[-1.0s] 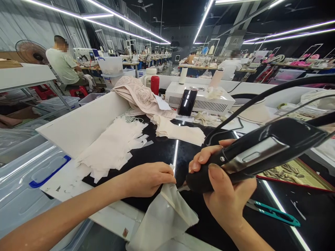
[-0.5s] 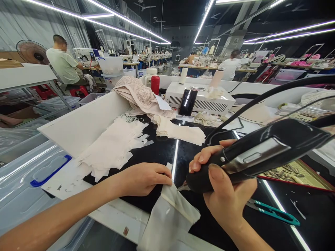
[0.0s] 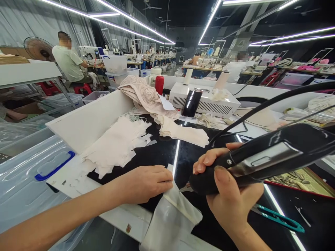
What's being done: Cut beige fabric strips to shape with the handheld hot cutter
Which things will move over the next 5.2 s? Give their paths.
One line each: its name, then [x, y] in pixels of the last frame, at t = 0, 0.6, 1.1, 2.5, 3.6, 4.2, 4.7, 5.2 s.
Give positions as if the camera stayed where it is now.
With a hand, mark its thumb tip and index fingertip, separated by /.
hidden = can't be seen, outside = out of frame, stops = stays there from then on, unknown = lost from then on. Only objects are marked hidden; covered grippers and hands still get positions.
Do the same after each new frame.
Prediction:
black handheld hot cutter: [262, 159] [253, 159] [256, 160] [217, 143] hidden hidden hidden hidden
beige fabric piece: [170, 220] [171, 220] [171, 221] [171, 220] [160, 224] [163, 240] outside outside
left hand: [158, 183]/[171, 191] [152, 186]/[171, 190] [149, 187]/[171, 192] [152, 188]/[172, 192] [177, 196]/[176, 201] [181, 217]/[177, 213] outside outside/[158, 236]
right hand: [213, 162]/[228, 147] [211, 162]/[228, 148] [211, 162]/[226, 148] [195, 147]/[211, 138] [252, 165]/[253, 151] [255, 229]/[247, 210] outside outside

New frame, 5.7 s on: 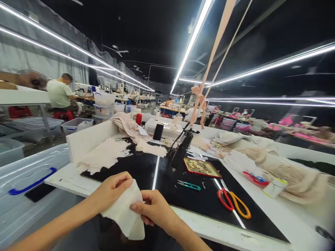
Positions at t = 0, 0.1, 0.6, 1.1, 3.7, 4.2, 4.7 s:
beige fabric piece: [127, 210] [126, 210] [125, 204] [116, 214] [126, 189] [134, 179] [146, 149]
left hand: [137, 179]/[129, 189] [136, 179]/[129, 190] [130, 180]/[125, 188] [121, 183]/[118, 190] unknown
right hand: [130, 206]/[135, 209] [129, 207]/[135, 209] [124, 208]/[130, 214] [115, 216]/[124, 221] [138, 190]/[143, 195] [145, 180]/[149, 185] [152, 151]/[154, 157]

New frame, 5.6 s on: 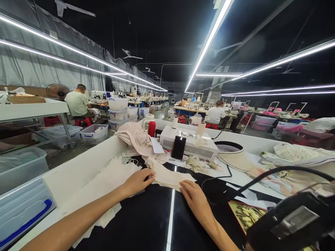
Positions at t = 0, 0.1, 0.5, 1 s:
left hand: [154, 177]/[154, 181] [155, 175]/[154, 180] [159, 176]/[161, 177] [128, 165]/[127, 166]
right hand: [182, 186]/[178, 185] [182, 187]/[179, 185] [178, 189]/[177, 186] [177, 194]/[177, 187]

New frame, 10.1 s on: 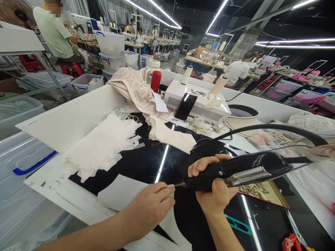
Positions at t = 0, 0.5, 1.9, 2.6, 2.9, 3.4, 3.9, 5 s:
black handheld hot cutter: [236, 172] [233, 171] [272, 217] [275, 218] [269, 216] [270, 217] [271, 217] [289, 236]
beige fabric piece: [132, 194] [132, 194] [130, 184] stops
left hand: [168, 200]/[173, 201] [167, 200]/[172, 202] [162, 208]/[168, 212] [169, 210]/[170, 217] [169, 209]/[169, 214] [169, 209]/[169, 214] [169, 210]/[169, 215] [171, 211]/[172, 215]
right hand: [216, 175]/[217, 158] [211, 172]/[214, 159] [246, 230]/[236, 190] [239, 233]/[226, 195] [234, 229]/[226, 193] [232, 229]/[225, 193] [234, 229]/[225, 195] [246, 248]/[232, 201]

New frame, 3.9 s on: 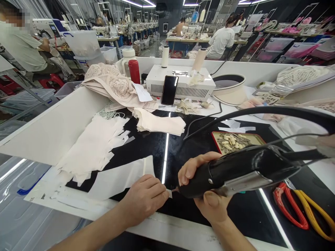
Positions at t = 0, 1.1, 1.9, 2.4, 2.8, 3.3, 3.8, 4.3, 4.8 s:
black handheld hot cutter: [237, 173] [249, 184] [236, 186] [213, 169] [204, 166] [212, 171] [205, 175] [215, 183] [218, 180]
left hand: [167, 192]/[168, 196] [168, 192]/[170, 195] [156, 186]/[158, 191] stops
right hand: [205, 192]/[201, 165] [213, 205]/[206, 168] [214, 208]/[208, 169] [197, 185]/[201, 155] [186, 179]/[192, 154] [196, 186]/[202, 159] [190, 195]/[195, 163] [203, 198]/[206, 165] [197, 195]/[203, 165]

